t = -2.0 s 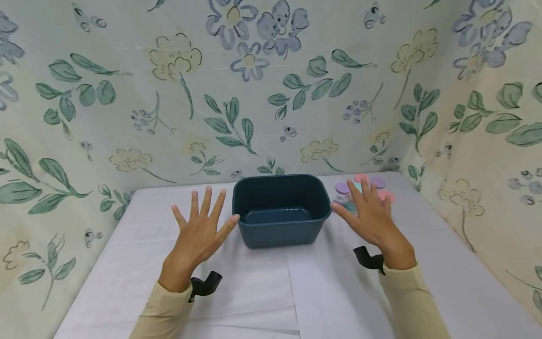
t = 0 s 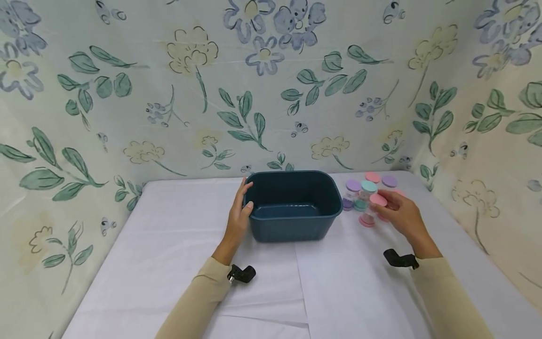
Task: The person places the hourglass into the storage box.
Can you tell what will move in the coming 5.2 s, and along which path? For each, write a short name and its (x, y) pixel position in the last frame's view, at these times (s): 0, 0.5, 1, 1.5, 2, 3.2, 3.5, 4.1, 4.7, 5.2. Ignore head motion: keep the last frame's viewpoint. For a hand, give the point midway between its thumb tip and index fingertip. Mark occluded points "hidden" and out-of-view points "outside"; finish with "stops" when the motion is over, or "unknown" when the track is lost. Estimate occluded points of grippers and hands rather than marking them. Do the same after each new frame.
pink hourglass: (373, 210) (372, 211) (372, 210) (376, 204) (374, 195) (348, 179) (327, 183) (300, 188) (284, 194) (270, 199)
right hand: (382, 198) (382, 199) (383, 198) (387, 191) (384, 181) (356, 163) (333, 166) (304, 174) (286, 182) (273, 189)

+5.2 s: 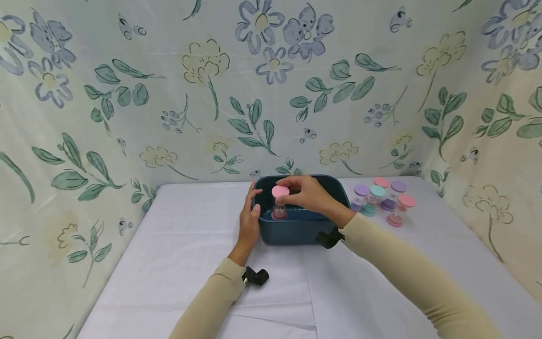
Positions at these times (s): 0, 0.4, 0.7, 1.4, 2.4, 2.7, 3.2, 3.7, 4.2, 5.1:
pink hourglass: (279, 202) (275, 204) (275, 206) (275, 212) stops
right hand: (282, 193) (277, 196) (276, 200) (277, 211) (276, 213) (275, 212) (275, 206) (278, 202) (294, 196) (323, 190)

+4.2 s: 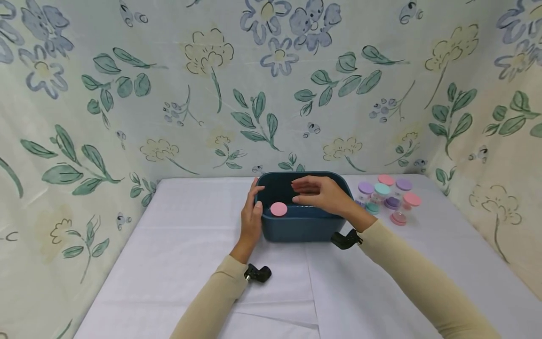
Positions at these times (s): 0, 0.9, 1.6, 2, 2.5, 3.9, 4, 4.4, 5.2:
right hand: (298, 192) (329, 186) (354, 182) (368, 177) (378, 173) (387, 179) (387, 180) (386, 180) (384, 188)

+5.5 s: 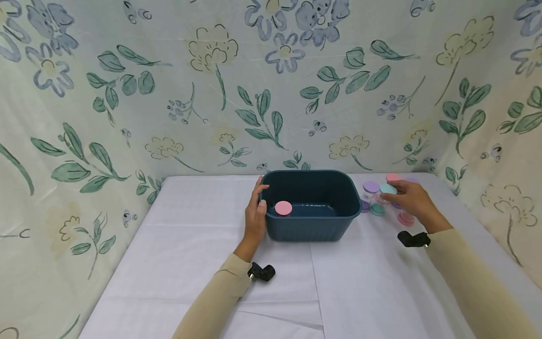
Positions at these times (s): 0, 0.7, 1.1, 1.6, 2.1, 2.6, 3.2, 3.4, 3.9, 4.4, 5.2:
teal hourglass: (383, 200) (383, 199) (386, 197) (391, 193) (398, 189) (396, 184) (387, 177) (382, 176) (368, 176) (354, 180) (329, 191)
right hand: (391, 188) (391, 187) (395, 185) (400, 182) (407, 177) (406, 170) (398, 162) (392, 161) (376, 160) (360, 164) (333, 177)

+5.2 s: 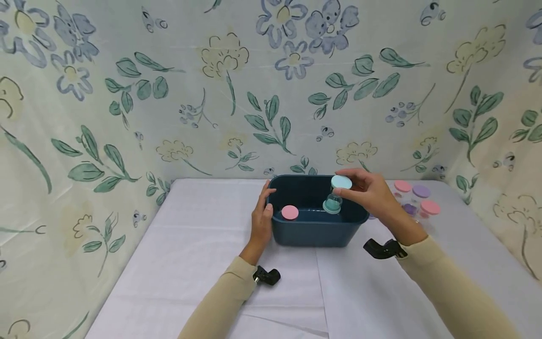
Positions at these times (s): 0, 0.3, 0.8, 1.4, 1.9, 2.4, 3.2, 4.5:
teal hourglass: (336, 194) (330, 197) (321, 203) (318, 208) (317, 209) (317, 211) stops
right hand: (341, 182) (334, 186) (323, 195) (319, 204) (317, 208) (317, 211) (318, 213) (318, 207)

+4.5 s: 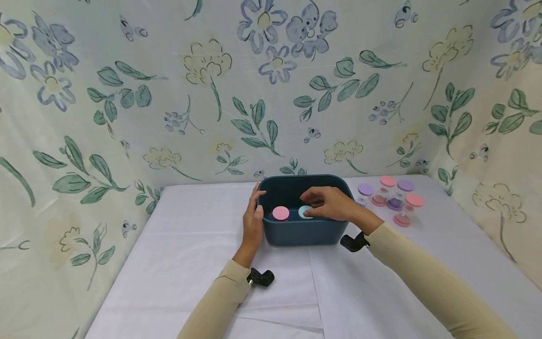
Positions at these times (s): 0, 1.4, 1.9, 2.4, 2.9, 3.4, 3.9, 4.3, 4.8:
right hand: (307, 206) (355, 202) (387, 186) (410, 185) (419, 186) (423, 188) (423, 191) (421, 196) (421, 201)

